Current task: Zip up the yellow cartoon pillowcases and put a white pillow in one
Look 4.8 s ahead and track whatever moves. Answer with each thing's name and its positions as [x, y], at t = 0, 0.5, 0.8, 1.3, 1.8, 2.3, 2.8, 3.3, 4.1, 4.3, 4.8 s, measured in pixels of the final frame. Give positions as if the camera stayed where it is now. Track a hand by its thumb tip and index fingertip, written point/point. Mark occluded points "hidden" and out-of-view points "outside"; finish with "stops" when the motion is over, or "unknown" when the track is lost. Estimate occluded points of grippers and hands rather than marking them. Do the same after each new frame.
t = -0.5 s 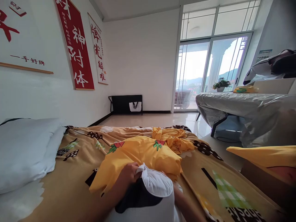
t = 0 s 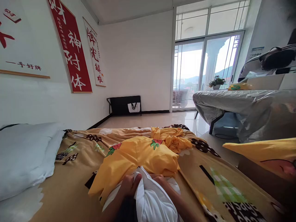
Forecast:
yellow cartoon rabbit pillowcase: [134, 157] [134, 157] [134, 157] [134, 157] [134, 157] [132, 152] [130, 154] [127, 152] [128, 151] [127, 151] [128, 155]
white pillow with dark patch: [146, 199] [147, 206] [157, 198] [158, 206] [154, 205] [150, 198] [155, 190] [157, 188] [144, 189] [144, 188] [155, 187]
right hand: [149, 187]/[150, 192] [152, 175]/[154, 181] [178, 190]/[173, 165] [154, 190]/[155, 183] [162, 194]/[163, 193] [148, 183]/[149, 180] [152, 160]/[153, 157] [156, 159]/[158, 157] [135, 165]/[139, 167] [138, 167]/[140, 168] [147, 160]/[151, 163]

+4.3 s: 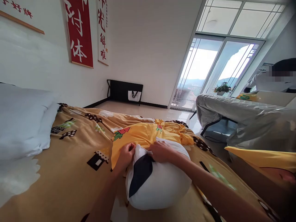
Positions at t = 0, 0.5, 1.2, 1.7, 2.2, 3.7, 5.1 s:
yellow cartoon rabbit pillowcase: [141, 137] [143, 142] [148, 137] [146, 141] [148, 140] [150, 138] [140, 139]
white pillow with dark patch: [157, 176] [167, 175] [173, 169] [174, 173] [188, 177] [187, 171] [178, 183]
left hand: [137, 145]/[135, 150] [141, 163]/[147, 160] [149, 157]/[147, 154] [147, 164]/[150, 156] [150, 165]/[153, 167] [144, 161]/[144, 163] [148, 169]/[154, 160]
right hand: [151, 155]/[151, 156] [160, 149]/[162, 153] [174, 141]/[173, 145] [173, 148]/[172, 149] [173, 195]/[167, 171] [165, 159]/[165, 147] [156, 186]/[149, 166]

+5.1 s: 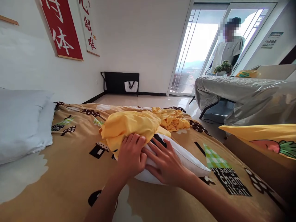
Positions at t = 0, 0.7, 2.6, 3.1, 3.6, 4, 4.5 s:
yellow cartoon rabbit pillowcase: [129, 126] [123, 140] hidden [186, 138] [172, 144] [171, 150] [156, 141]
white pillow with dark patch: [166, 160] [162, 174] hidden [182, 199] [196, 217] outside [159, 183]
left hand: [140, 152]/[146, 144] [138, 158]/[142, 157] unknown
right hand: [147, 166]/[141, 150] [130, 208]/[121, 189] unknown

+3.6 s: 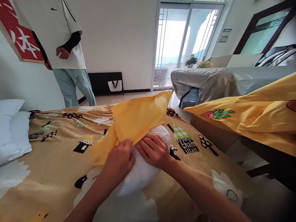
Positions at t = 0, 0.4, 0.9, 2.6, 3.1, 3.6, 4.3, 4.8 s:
yellow cartoon rabbit pillowcase: [134, 123] [130, 127] [119, 122] [126, 114] [123, 124] [106, 110] [106, 134] [105, 112]
white pillow with dark patch: [143, 162] [137, 168] [128, 153] [135, 131] [128, 135] [118, 141] [106, 156] [103, 136]
left hand: [128, 155]/[131, 152] [130, 151]/[131, 156] [118, 153]/[118, 145] [113, 128]/[115, 134] [148, 138]/[146, 157] [89, 130]/[90, 141] [76, 164]/[73, 176] unknown
right hand: [143, 147]/[142, 147] [143, 168]/[139, 149] [129, 129]/[130, 130] [121, 150]/[120, 141] unknown

